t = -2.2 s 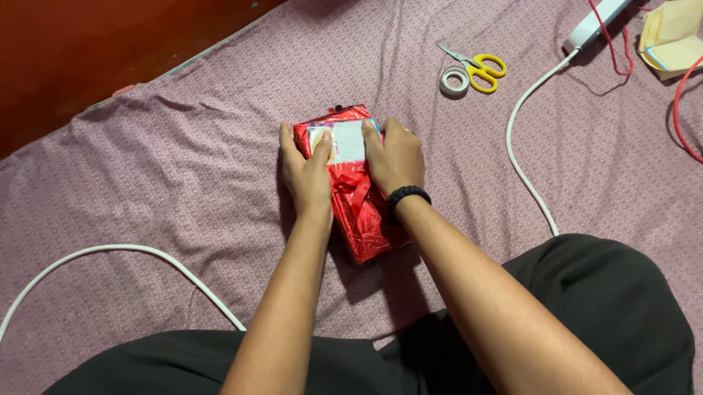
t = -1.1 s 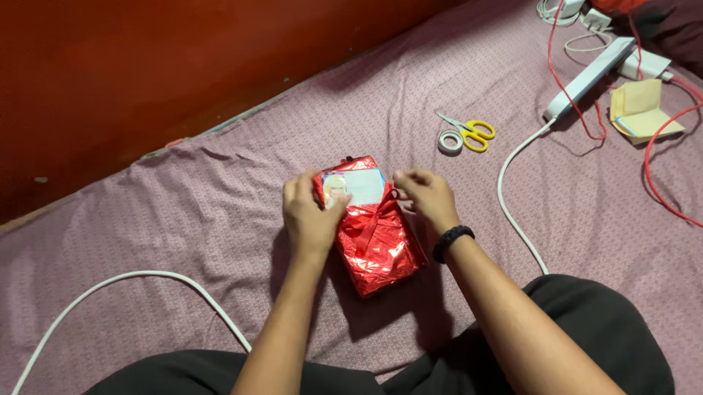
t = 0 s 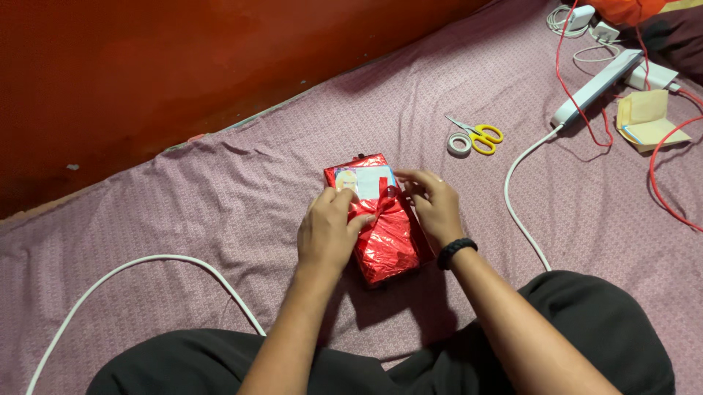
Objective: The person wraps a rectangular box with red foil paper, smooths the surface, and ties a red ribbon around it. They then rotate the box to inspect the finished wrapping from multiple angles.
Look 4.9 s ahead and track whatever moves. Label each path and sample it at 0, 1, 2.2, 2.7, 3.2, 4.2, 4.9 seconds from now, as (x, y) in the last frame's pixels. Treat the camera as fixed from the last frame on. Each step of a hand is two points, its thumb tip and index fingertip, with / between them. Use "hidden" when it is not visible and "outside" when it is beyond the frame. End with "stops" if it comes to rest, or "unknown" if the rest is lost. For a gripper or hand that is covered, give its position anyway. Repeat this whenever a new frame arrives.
red foil-wrapped gift box with ribbon and label: (377, 221) (367, 230) (372, 230) (371, 231) (373, 225) (366, 233) (363, 222)
left hand: (373, 218)/(352, 201) (354, 225)/(358, 216) (353, 223)/(357, 217) (349, 220)/(356, 219) (351, 215)/(310, 188) (339, 175)/(313, 162) (388, 256)/(363, 214)
right hand: (413, 193)/(396, 171) (378, 194)/(375, 192) (382, 213)/(371, 203) (377, 206)/(377, 206) (379, 199)/(390, 170) (347, 209)/(344, 167) (382, 243)/(373, 203)

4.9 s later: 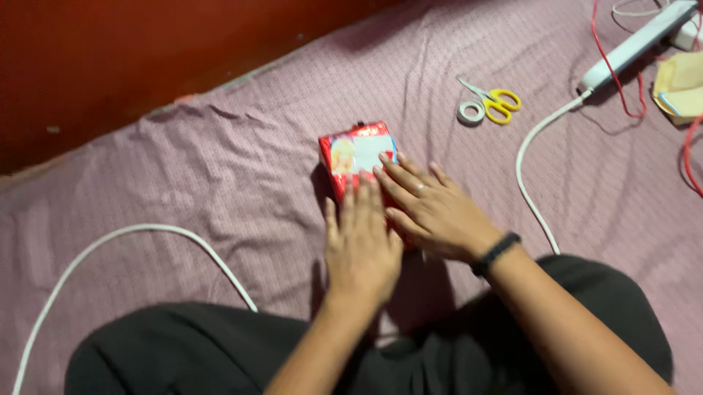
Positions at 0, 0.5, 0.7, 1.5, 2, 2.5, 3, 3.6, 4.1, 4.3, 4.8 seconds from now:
red foil-wrapped gift box with ribbon and label: (369, 190) (373, 195) (377, 199) (382, 218) (376, 210) (383, 207) (382, 199) (382, 197) (382, 197) (381, 203) (384, 206)
left hand: (396, 230)/(369, 182) (388, 235)/(367, 188) (391, 236)/(374, 186) (346, 150)/(293, 134) (364, 174)/(328, 144) (350, 170)/(314, 140) (403, 242)/(374, 192) (393, 234)/(366, 188) (396, 237)/(373, 191) (393, 236)/(369, 187) (386, 230)/(367, 181)
right hand: (390, 215)/(381, 169) (391, 231)/(390, 185) (391, 228)/(395, 178) (382, 154)/(414, 111) (371, 169)/(387, 129) (417, 170)/(434, 126) (402, 239)/(403, 187) (403, 228)/(405, 180) (399, 230)/(405, 181) (398, 233)/(407, 175) (395, 237)/(407, 179)

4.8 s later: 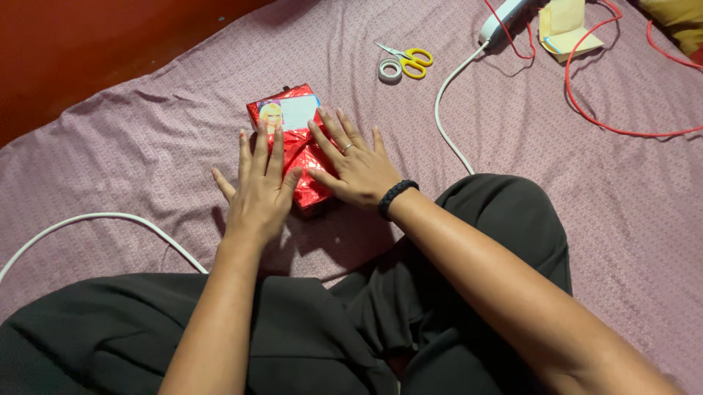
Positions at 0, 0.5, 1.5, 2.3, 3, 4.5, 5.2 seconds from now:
left hand: (299, 169)/(277, 129) (277, 128)/(253, 98) (273, 99)/(227, 99) (271, 103)/(240, 106) (283, 102)/(247, 107) (248, 112)/(253, 102) (255, 120)/(258, 106)
right hand: (309, 174)/(314, 122) (321, 125)/(336, 88) (324, 98)/(329, 100) (285, 102)/(314, 115) (292, 100)/(318, 108) (274, 129)/(312, 95) (259, 125)/(299, 48)

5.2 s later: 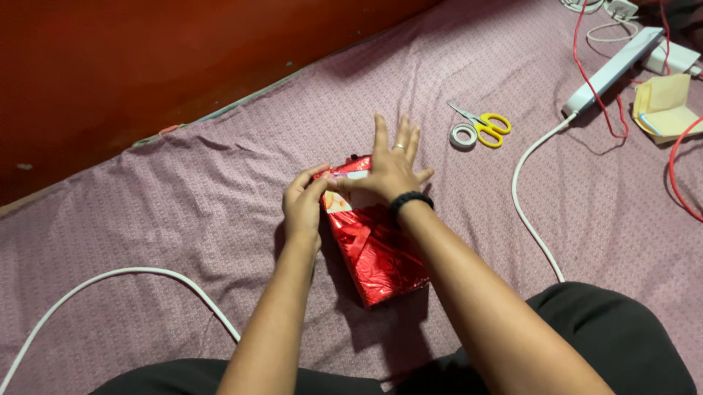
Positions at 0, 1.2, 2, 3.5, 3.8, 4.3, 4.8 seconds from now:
red foil-wrapped gift box with ribbon and label: (370, 230) (377, 229) (375, 224) (387, 266) (389, 255) (364, 212) (376, 210)
left hand: (325, 180)/(329, 165) (360, 178)/(320, 157) (321, 172)/(311, 157) (332, 188)/(338, 176) (340, 163)/(358, 157) (318, 148)/(318, 149) (376, 152)/(367, 140)
right hand: (330, 188)/(380, 113) (364, 189)/(417, 159) (411, 157)/(392, 154) (479, 166)/(425, 168) (464, 167)/(420, 158) (419, 204)/(410, 174) (411, 214)/(409, 191)

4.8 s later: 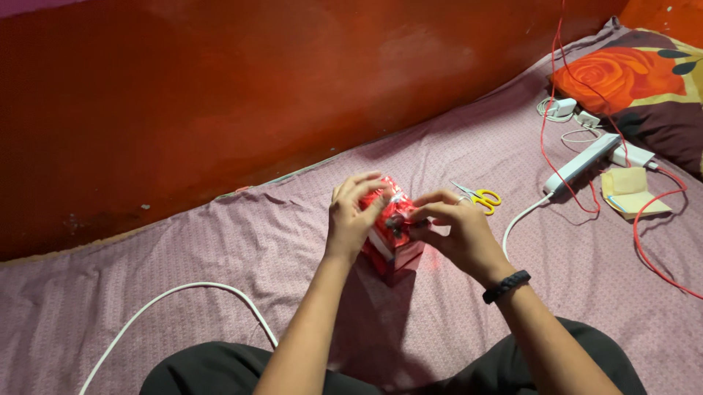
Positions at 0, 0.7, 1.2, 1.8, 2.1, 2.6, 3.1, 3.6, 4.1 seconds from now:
red foil-wrapped gift box with ribbon and label: (391, 230) (400, 229) (406, 230) (407, 231) (406, 230) (407, 229) (405, 226) (403, 229) (402, 232)
small piece of black tape: (394, 224) (426, 225) (419, 224) (424, 229) stops
left hand: (392, 195)/(386, 189) (407, 226)/(401, 217) (403, 211)/(403, 200) (410, 214)/(405, 208) (416, 217)/(407, 209) (418, 214)/(421, 212) (411, 213)/(415, 205) (411, 221)/(411, 210) (413, 226)/(413, 219)
right hand: (412, 233)/(411, 218) (427, 229)/(428, 204) (430, 227)/(431, 218) (438, 236)/(438, 228) (443, 239)/(441, 227) (447, 238)/(442, 224) (455, 224)/(454, 202) (443, 240)/(446, 223) (432, 245)/(432, 232)

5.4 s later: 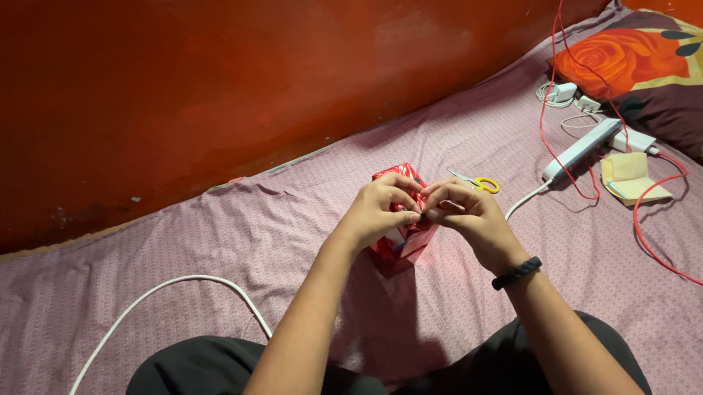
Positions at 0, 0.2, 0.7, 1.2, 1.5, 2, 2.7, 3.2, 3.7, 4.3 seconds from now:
red foil-wrapped gift box with ribbon and label: (401, 221) (405, 221) (411, 222) (410, 222) (409, 221) (413, 218) (410, 222) (410, 222) (418, 218) (415, 220)
small piece of black tape: (424, 216) (432, 219) (448, 219) (478, 188) (479, 190) (465, 201) (454, 195) (449, 188) hidden hidden
left hand: (417, 220)/(417, 212) (425, 218)/(421, 213) (434, 219)/(426, 214) (429, 203)/(428, 198) (419, 214)/(417, 207) (433, 197)/(423, 181) (436, 197)/(434, 188) (437, 189)/(428, 175) (415, 199)/(423, 194) (424, 190)/(408, 169)
right hand: (431, 214)/(430, 213) (440, 217)/(442, 217) (456, 222)/(458, 222) (486, 172)/(479, 164) (485, 184)/(478, 172) (465, 199)/(460, 190) (458, 215)/(455, 190) (491, 174)/(484, 171) (470, 210)/(461, 203) (464, 223)/(460, 206)

